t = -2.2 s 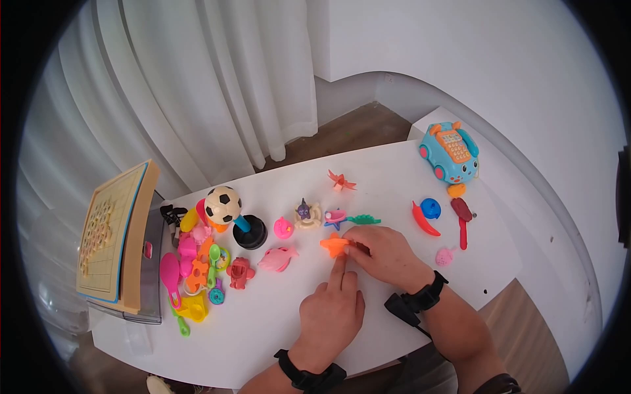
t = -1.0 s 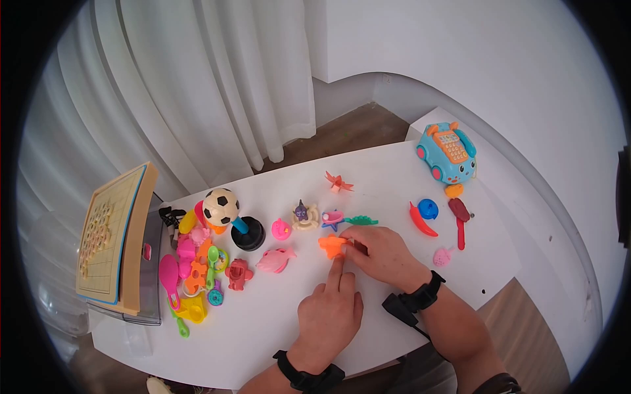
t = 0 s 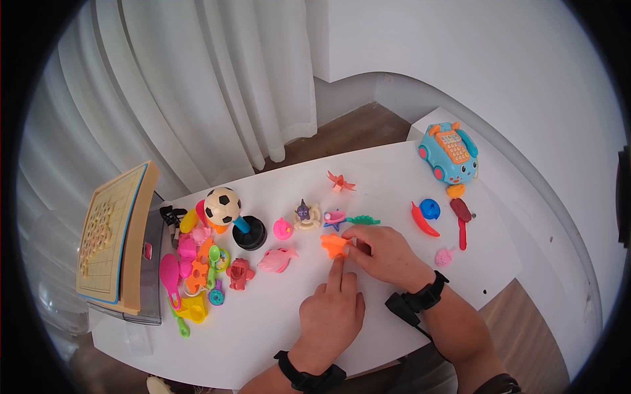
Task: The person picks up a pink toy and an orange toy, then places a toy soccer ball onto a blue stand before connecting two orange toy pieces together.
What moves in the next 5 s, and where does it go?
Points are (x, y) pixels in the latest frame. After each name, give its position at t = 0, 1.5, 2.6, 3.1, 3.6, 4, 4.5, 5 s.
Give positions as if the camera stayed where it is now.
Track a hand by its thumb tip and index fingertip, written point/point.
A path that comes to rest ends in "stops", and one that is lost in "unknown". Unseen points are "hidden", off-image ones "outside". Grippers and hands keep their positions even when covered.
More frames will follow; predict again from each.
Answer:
left hand: (356, 299)/(349, 282) (357, 300)/(349, 281) (357, 300)/(349, 281) (357, 300)/(348, 281) (356, 299)/(348, 281) (351, 280)/(342, 289) (276, 287)/(277, 297) (272, 302)/(271, 310)
right hand: (349, 249)/(348, 241) (351, 246)/(349, 234) (354, 246)/(353, 240) (353, 249)/(351, 238) (359, 247)/(353, 225) (359, 235)/(370, 235) (332, 265)/(343, 272) (347, 276)/(356, 286)

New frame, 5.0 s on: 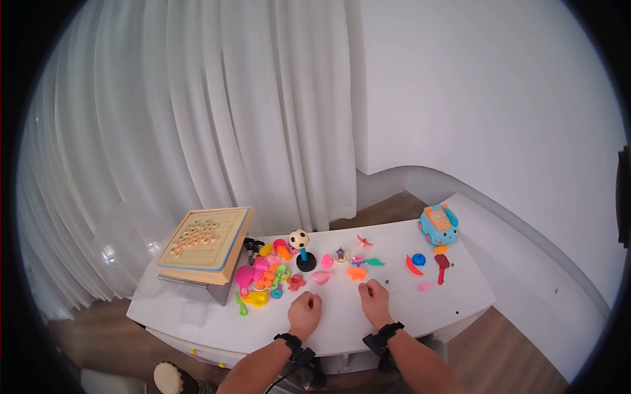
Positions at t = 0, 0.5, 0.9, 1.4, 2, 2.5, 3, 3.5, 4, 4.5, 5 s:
left hand: (316, 294)/(313, 302) (305, 295)/(305, 305) (305, 293)/(305, 304) (308, 287)/(309, 296) (279, 276)/(275, 263) (270, 279)/(261, 271) (271, 280)/(263, 273) (277, 280)/(268, 267) (283, 279)/(271, 271) (279, 286)/(268, 277) (277, 287)/(268, 275)

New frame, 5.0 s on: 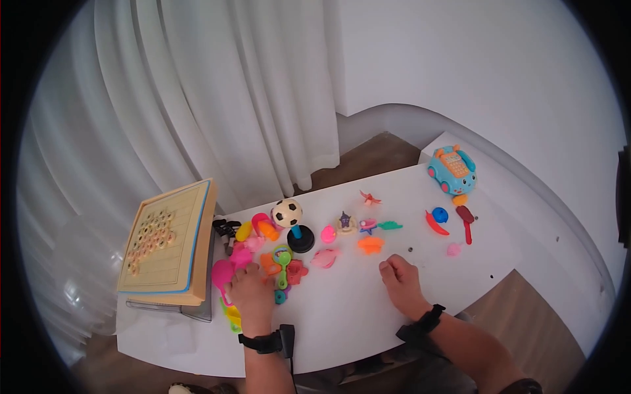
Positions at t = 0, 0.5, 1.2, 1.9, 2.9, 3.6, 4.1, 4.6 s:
flat orange toy piece with a hole: (268, 263) (269, 265) (306, 270) (357, 264) (364, 254) (367, 268) stops
flat orange toy piece with a hole: hidden hidden (299, 295) (343, 271) (352, 260) (357, 258) stops
left hand: (270, 281)/(254, 268) (277, 275)/(269, 267) (301, 271)/(300, 267) (332, 252)/(347, 256) (350, 261)/(342, 247) (360, 264)/(358, 262) (357, 269)/(362, 265) (348, 263)/(362, 255)
right hand: (381, 264)/(385, 272) (381, 264)/(385, 274) (379, 270)/(383, 275) (354, 273)/(359, 252) (365, 265)/(364, 263) (354, 278)/(358, 273) (368, 262)/(354, 272) (372, 256)/(362, 268)

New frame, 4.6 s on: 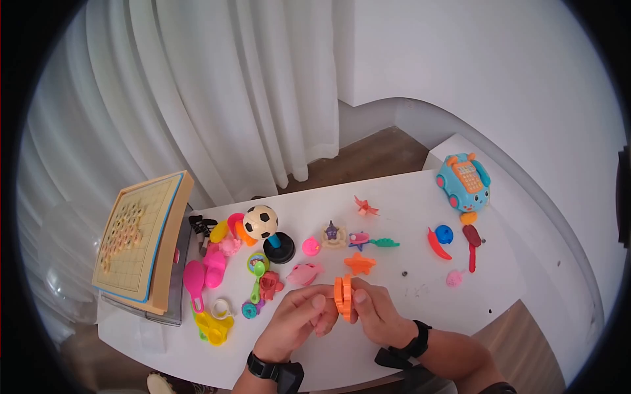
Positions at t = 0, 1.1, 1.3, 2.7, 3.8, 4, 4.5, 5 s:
flat orange toy piece with a hole: (347, 298) (352, 302) (359, 286) (358, 289) (358, 281) (355, 286) (345, 291) (347, 280)
flat orange toy piece with a hole: (339, 295) (343, 300) (343, 295) (346, 294) (337, 301) (339, 298) (325, 297) (339, 290)
left hand: (323, 297)/(343, 285) (334, 335)/(357, 298) (334, 332)/(355, 284) (347, 325)/(356, 285) (339, 326)/(352, 280) (338, 326)/(351, 285) (342, 313)/(349, 296) (339, 327)/(353, 279)
right hand: (354, 291)/(342, 298) (381, 277)/(343, 271) (365, 290)/(357, 312) (348, 306)/(342, 279) (361, 295)/(362, 314) (353, 306)/(349, 314) (354, 303)/(344, 283) (352, 298)/(342, 301)

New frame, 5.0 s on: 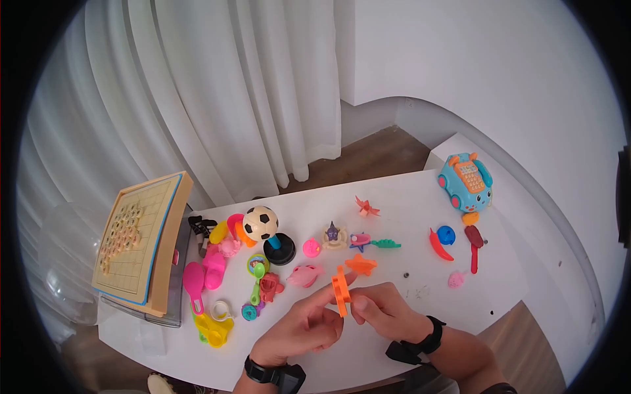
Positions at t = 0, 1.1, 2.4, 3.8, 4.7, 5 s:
flat orange toy piece with a hole: (348, 283) (354, 309) (361, 310) (348, 302) stops
flat orange toy piece with a hole: (340, 293) (345, 307) (350, 303) (341, 300) (337, 292) (335, 290)
left hand: (340, 331)/(354, 281) (333, 344)/(361, 310) (341, 342)/(366, 303) (329, 306)/(359, 300) (323, 298)/(348, 295) (337, 310)/(349, 293)
right hand: (353, 301)/(343, 304) (379, 316)/(338, 294) (377, 313)/(334, 290) (357, 285)/(352, 310) stops

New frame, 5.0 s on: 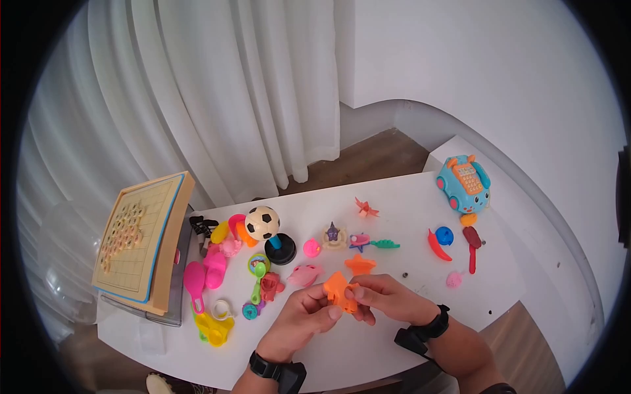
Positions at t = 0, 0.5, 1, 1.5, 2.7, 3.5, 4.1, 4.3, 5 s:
flat orange toy piece with a hole: (345, 297) (352, 296) (351, 295) (350, 309) (357, 281) stops
flat orange toy piece with a hole: (335, 289) (343, 291) (342, 294) (321, 291) (338, 311) (329, 306) (318, 303) (317, 304) (315, 295)
left hand: (337, 308)/(349, 291) (348, 312)/(356, 290) (347, 306)/(357, 290) (320, 291)/(335, 287) (349, 314)/(332, 311) (338, 316)/(334, 309) (329, 312)/(321, 306) (327, 313)/(320, 307) (327, 298)/(329, 296)
right hand: (353, 286)/(350, 305) (359, 277)/(348, 301) (360, 280)/(352, 297) (363, 286)/(364, 302) (360, 306)/(344, 315) (352, 311)/(335, 306) (346, 317)/(340, 310) (365, 304)/(363, 291) (364, 299)/(368, 279)

